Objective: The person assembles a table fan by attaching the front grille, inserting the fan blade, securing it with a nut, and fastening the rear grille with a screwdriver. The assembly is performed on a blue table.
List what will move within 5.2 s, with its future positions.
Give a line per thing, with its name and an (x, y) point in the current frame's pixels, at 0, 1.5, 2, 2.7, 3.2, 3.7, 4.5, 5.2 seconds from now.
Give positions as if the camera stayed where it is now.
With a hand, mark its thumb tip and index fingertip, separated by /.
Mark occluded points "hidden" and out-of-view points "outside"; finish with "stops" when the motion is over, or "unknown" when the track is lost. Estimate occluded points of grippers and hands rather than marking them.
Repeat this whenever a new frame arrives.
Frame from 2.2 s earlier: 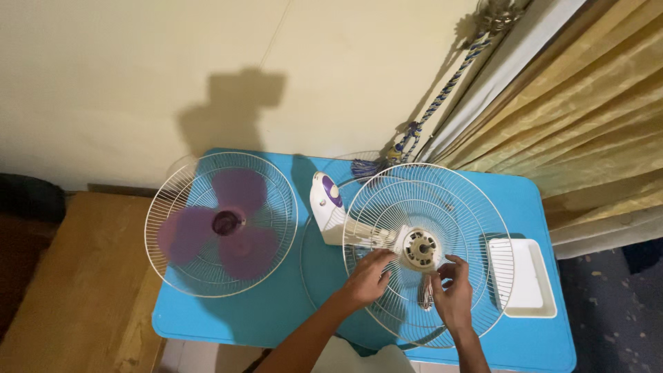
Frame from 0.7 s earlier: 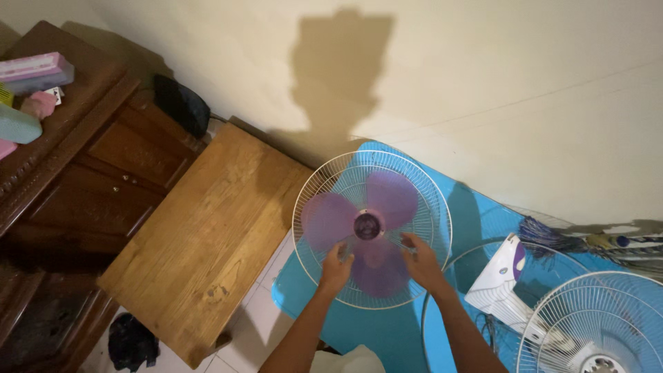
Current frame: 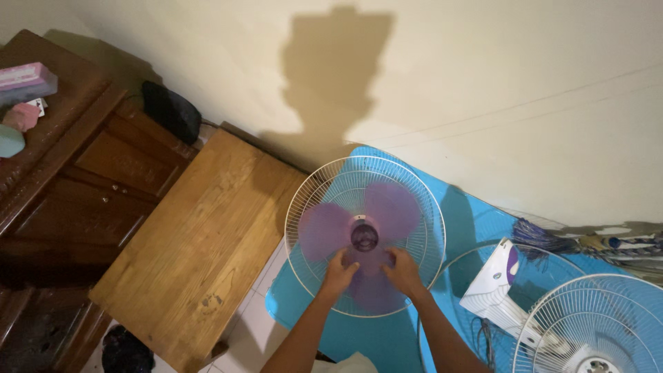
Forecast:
purple three-bladed fan blade: (364, 236) (536, 295) (618, 339) outside outside outside outside outside
left hand: (357, 264)/(348, 246) (534, 321)/(531, 277) (600, 352)/(608, 338) (579, 372)/(582, 358) outside (549, 369)/(550, 354) outside outside
right hand: (381, 265)/(386, 248) (552, 350)/(560, 336) outside outside outside outside outside outside

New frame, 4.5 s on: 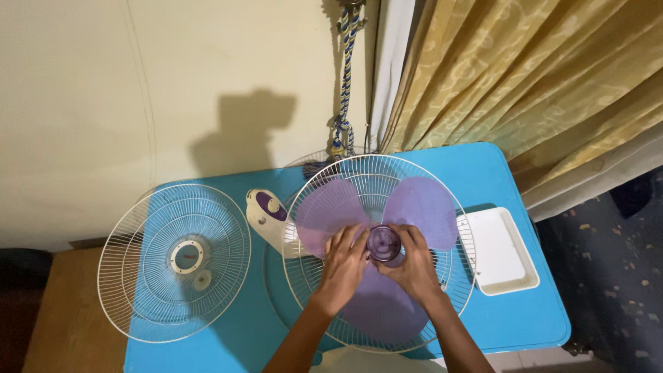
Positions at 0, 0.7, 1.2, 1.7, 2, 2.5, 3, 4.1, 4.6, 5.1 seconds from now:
left hand: (367, 252)/(366, 229) (370, 255)/(369, 232) (369, 253)/(369, 233) (378, 247)/(382, 234) stops

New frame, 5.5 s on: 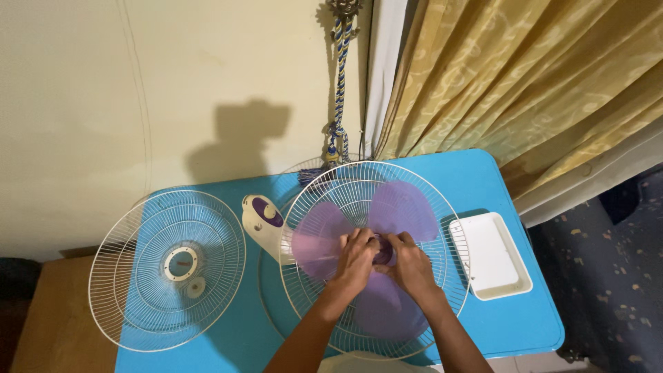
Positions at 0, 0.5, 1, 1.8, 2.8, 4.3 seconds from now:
purple three-bladed fan blade: (380, 251) (380, 250) (372, 249) (362, 254) stops
round translucent white blade nut: (195, 287) (195, 287) (195, 287) (195, 287) (195, 287) (172, 284)
left hand: (373, 262)/(377, 245) (375, 256)/(376, 242) (357, 256)/(355, 239) (291, 270)/(288, 254) (151, 316)/(145, 303) (158, 293)/(159, 281)
right hand: (377, 271)/(385, 236) (372, 272)/(386, 235) (371, 266)/(381, 231) (356, 249)/(356, 234) (198, 279)/(196, 267) (187, 278)/(183, 271)

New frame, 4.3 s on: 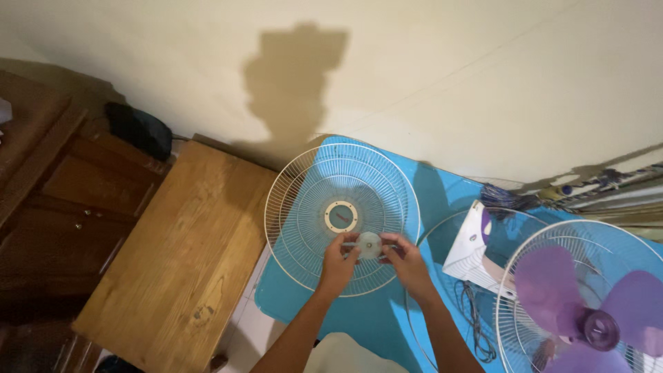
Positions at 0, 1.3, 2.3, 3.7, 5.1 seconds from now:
round translucent white blade nut: (369, 246) (609, 334) (632, 337) (624, 336) (620, 334)
left hand: (360, 249)/(360, 236) (598, 333)/(610, 316) (586, 347)/(597, 301) (590, 345)/(599, 310) (595, 344)/(604, 312)
right hand: (386, 247)/(379, 236) (623, 347)/(611, 323) (633, 350)/(645, 328) (620, 342)/(636, 333) (609, 342)/(628, 332)

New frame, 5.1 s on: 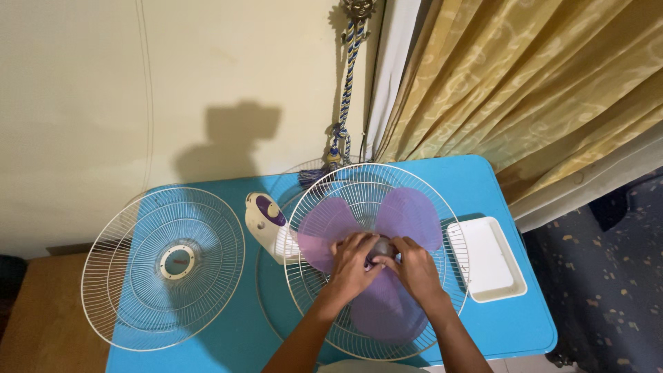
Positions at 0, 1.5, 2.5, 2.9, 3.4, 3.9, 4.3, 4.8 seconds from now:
right hand: (375, 260)/(389, 244) (379, 257)/(381, 238) (380, 261)/(382, 241) (384, 259)/(376, 249) (380, 259)/(382, 240) (385, 254)/(379, 245) (382, 260)/(383, 241) (388, 254)/(382, 245)

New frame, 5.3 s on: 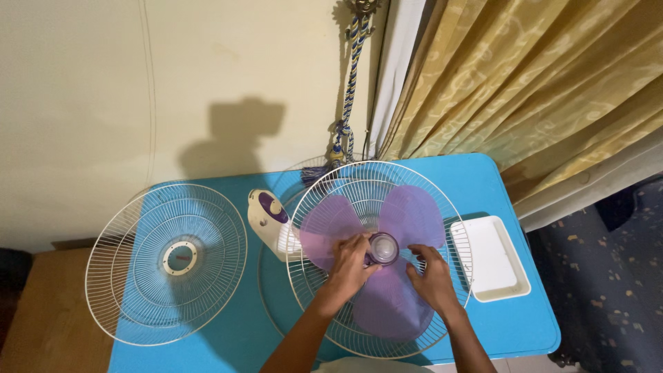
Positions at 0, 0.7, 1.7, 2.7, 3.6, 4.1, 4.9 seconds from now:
left hand: (380, 271)/(370, 237) (379, 269)/(377, 238) (391, 258)/(385, 243) (388, 262)/(389, 238) (379, 254)/(396, 253) (389, 258)/(381, 245) (392, 262)/(385, 240)
right hand: (408, 266)/(409, 246) (408, 272)/(406, 258) (405, 274)/(403, 259) stops

